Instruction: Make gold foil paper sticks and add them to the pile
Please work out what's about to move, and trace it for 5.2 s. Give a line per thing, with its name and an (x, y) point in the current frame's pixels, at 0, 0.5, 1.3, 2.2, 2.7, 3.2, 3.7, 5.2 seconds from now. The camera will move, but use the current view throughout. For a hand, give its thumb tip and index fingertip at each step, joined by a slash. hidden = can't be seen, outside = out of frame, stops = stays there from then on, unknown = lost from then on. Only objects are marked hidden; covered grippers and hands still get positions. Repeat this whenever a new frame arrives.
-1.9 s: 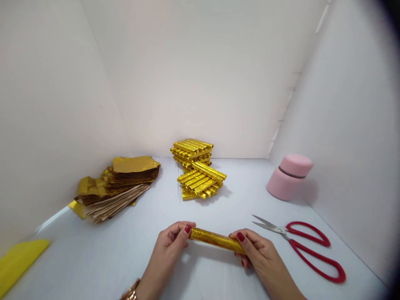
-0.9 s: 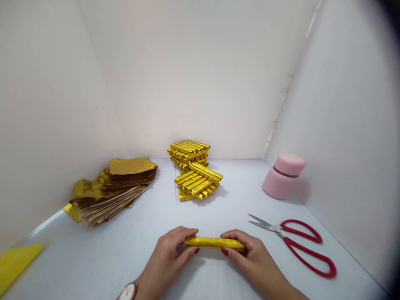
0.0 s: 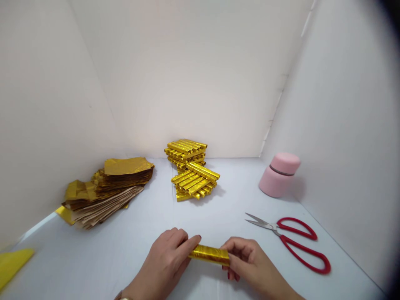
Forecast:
gold foil paper stick: (204, 253) (203, 258) (201, 249) (203, 251) (202, 251) (203, 247) (198, 244) (201, 247)
left hand: (187, 248)/(201, 240) (200, 262)/(204, 250) (198, 255)/(205, 246) (199, 251)/(207, 251) (202, 260)/(210, 252) (193, 253)/(198, 249) (179, 248)/(184, 243) (185, 250)/(189, 247)
right hand: (219, 257)/(220, 261) (220, 257)/(218, 257) (222, 242)/(222, 239) (221, 245)/(226, 254) (221, 244)/(218, 241) (223, 251)/(216, 248) stops

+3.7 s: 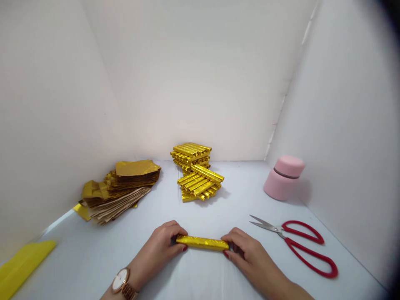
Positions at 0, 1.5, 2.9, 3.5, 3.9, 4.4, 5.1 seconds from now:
gold foil paper stick: (202, 242) (206, 245) (205, 243) (206, 244) (206, 244) (207, 243) (210, 251)
left hand: (184, 245)/(190, 241) (191, 247)/(194, 245) (191, 245)/(197, 239) (194, 243)/(202, 241) (189, 246)/(196, 238) (188, 245)/(193, 241) (204, 252)/(210, 252)
right hand: (228, 248)/(221, 248) (227, 247)/(223, 249) (227, 246)/(221, 247) (227, 246)/(221, 247) (231, 251)/(225, 248) (230, 247)/(225, 249) (220, 252)/(210, 249)

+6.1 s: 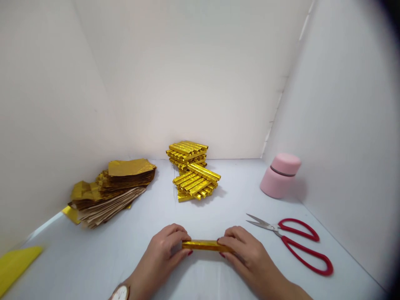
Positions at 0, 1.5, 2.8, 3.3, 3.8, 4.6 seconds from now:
gold foil paper stick: (207, 246) (211, 244) (209, 256) (209, 253) (208, 246) (206, 246)
left hand: (190, 248)/(193, 246) (193, 250)/(199, 245) (207, 264)/(213, 254) (203, 252)/(212, 254) (189, 241)/(195, 245) (183, 233)/(188, 238)
right hand: (227, 249)/(217, 247) (227, 245)/(222, 240) (217, 254)/(213, 258) (218, 246)/(216, 253) (222, 239)/(221, 247) (226, 240)/(224, 249)

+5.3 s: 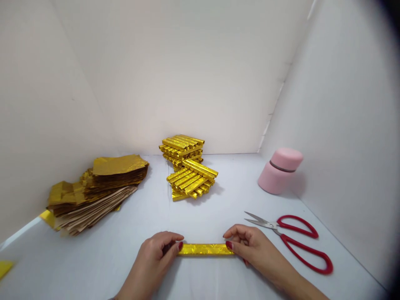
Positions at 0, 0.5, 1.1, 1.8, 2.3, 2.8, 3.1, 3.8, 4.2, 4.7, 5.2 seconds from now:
gold foil paper stick: (206, 250) (204, 249) (205, 249) (203, 250) (203, 252) (203, 252) (203, 252) (201, 247) (202, 247) (202, 247) (199, 244)
left hand: (180, 242)/(184, 242) (182, 246)/(184, 233) (179, 244)/(185, 245) (181, 247)/(186, 248) (181, 249)/(186, 246) (184, 258)/(190, 249) (183, 254)/(189, 248) (190, 237)/(187, 231) (189, 241)/(188, 232) (182, 237)/(186, 234) (174, 232)/(175, 228)
right hand: (226, 243)/(224, 242) (228, 255)/(222, 238) (227, 247)/(225, 253) (226, 253)/(223, 248) (226, 257)/(222, 253) (225, 262)/(221, 256) (226, 257)/(222, 257) (219, 239)/(220, 245) (222, 243)/(220, 246) (226, 254)/(219, 247) (226, 251)/(218, 243)

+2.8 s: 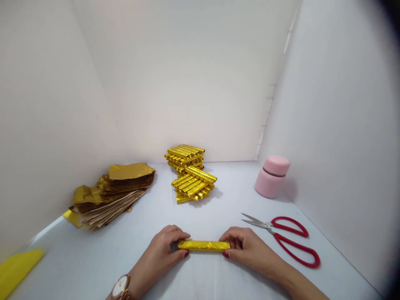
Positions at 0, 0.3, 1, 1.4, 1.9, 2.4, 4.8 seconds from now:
gold foil paper stick: (204, 246) (204, 245) (203, 242) (204, 243) (203, 243) (201, 240) (197, 177)
left hand: (188, 249)/(193, 242) (187, 246)/(192, 241) (192, 233)/(190, 229) (192, 237)/(191, 230) (186, 232)/(190, 231) (179, 229)/(179, 226) unknown
right hand: (223, 253)/(220, 249) (223, 249)/(221, 250) (218, 234)/(220, 241) (221, 239)/(219, 241) (224, 249)/(218, 243) (225, 246)/(217, 239) (206, 193)/(205, 192)

